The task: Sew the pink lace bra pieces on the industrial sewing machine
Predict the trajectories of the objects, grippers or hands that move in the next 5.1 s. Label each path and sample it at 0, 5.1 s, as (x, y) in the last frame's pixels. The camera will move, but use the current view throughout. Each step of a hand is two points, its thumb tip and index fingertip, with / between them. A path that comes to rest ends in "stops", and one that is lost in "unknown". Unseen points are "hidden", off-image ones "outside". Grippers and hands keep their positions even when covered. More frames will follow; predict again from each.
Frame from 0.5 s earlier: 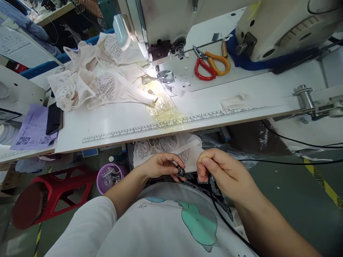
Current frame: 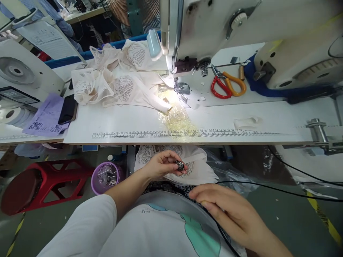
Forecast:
right hand: (207, 202)/(198, 206) (191, 122)/(188, 127)

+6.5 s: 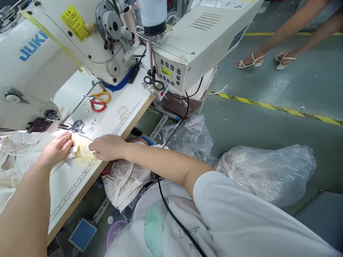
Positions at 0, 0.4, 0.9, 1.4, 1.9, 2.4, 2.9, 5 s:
pink lace bra piece: (27, 163) (23, 167) (34, 177) (50, 169) (52, 168) (50, 169) (48, 170) (10, 208)
left hand: (74, 141)/(72, 136) (72, 142)/(72, 137) (73, 146)/(78, 142) (76, 147)/(82, 142) (77, 146)/(81, 143) (77, 147)/(80, 144) (76, 150)/(79, 144) unknown
right hand: (95, 152)/(94, 155) (148, 115)/(153, 103) (100, 159)/(99, 161) (106, 159)/(106, 158) (104, 160)/(107, 157) (101, 160)/(105, 158) (101, 161)/(105, 158) (62, 160)/(76, 155)

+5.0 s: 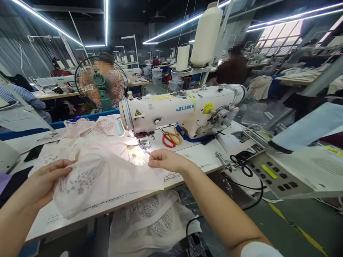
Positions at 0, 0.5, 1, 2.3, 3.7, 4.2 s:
pink lace bra piece: (99, 173) (101, 178) (105, 184) (99, 167) (102, 173) (99, 167)
right hand: (147, 166)/(153, 168) (145, 161)/(143, 165) (137, 167)/(135, 161) (143, 174)/(141, 167) (141, 176)/(143, 166) (142, 172)/(143, 166)

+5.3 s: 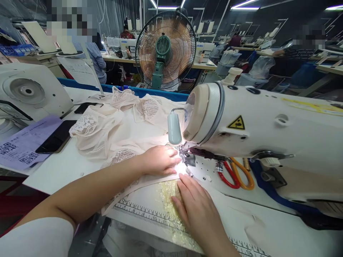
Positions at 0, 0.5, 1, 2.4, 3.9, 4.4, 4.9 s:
pink lace bra piece: (126, 154) (125, 156) (124, 149) (136, 130) (147, 128) (137, 128) (137, 128)
pink lace bra piece: (142, 243) (142, 243) (142, 243) (142, 243) (142, 243) (151, 256) outside
left hand: (177, 173)/(177, 163) (176, 184)/(178, 177) (173, 169)/(176, 171) (142, 156)/(145, 143) (129, 136)/(135, 132) outside/(139, 242) outside/(102, 246)
right hand: (176, 196)/(177, 183) (176, 195)/(177, 181) (176, 194)/(177, 180) (174, 197)/(175, 182) outside outside/(176, 250) outside

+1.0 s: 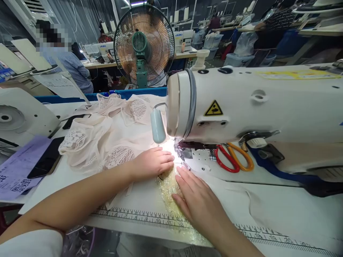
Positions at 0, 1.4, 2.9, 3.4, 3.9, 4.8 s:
pink lace bra piece: (120, 156) (130, 134) (139, 130) (130, 132) stops
pink lace bra piece: (147, 247) (147, 247) (147, 247) outside outside (117, 168)
left hand: (169, 167)/(174, 168) (137, 160)/(139, 146) (117, 144)/(124, 138) outside/(152, 248) outside (166, 199)/(167, 182)
right hand: (176, 192)/(176, 178) (175, 196)/(175, 180) outside outside/(188, 248) outside (173, 227)/(170, 204)

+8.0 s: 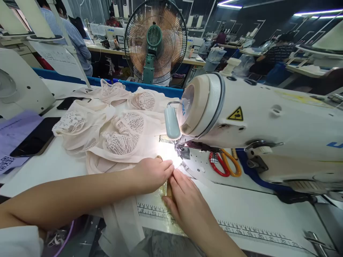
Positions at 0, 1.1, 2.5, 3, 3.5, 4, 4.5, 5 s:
pink lace bra piece: (120, 145) (123, 138) (122, 177) (127, 176) (120, 153) (120, 152) stops
left hand: (167, 174)/(169, 172) (164, 154)/(165, 156) (148, 147)/(152, 145) (172, 137)/(170, 137) (167, 170)/(168, 168) (170, 164)/(170, 163) (170, 163)/(169, 160) (171, 161)/(170, 158)
right hand: (167, 194)/(168, 175) (168, 192)/(169, 176) (173, 178)/(172, 180) (162, 181)/(157, 171) (170, 196)/(169, 177) (171, 193)/(170, 174) (173, 190)/(174, 174) (174, 189)/(175, 173)

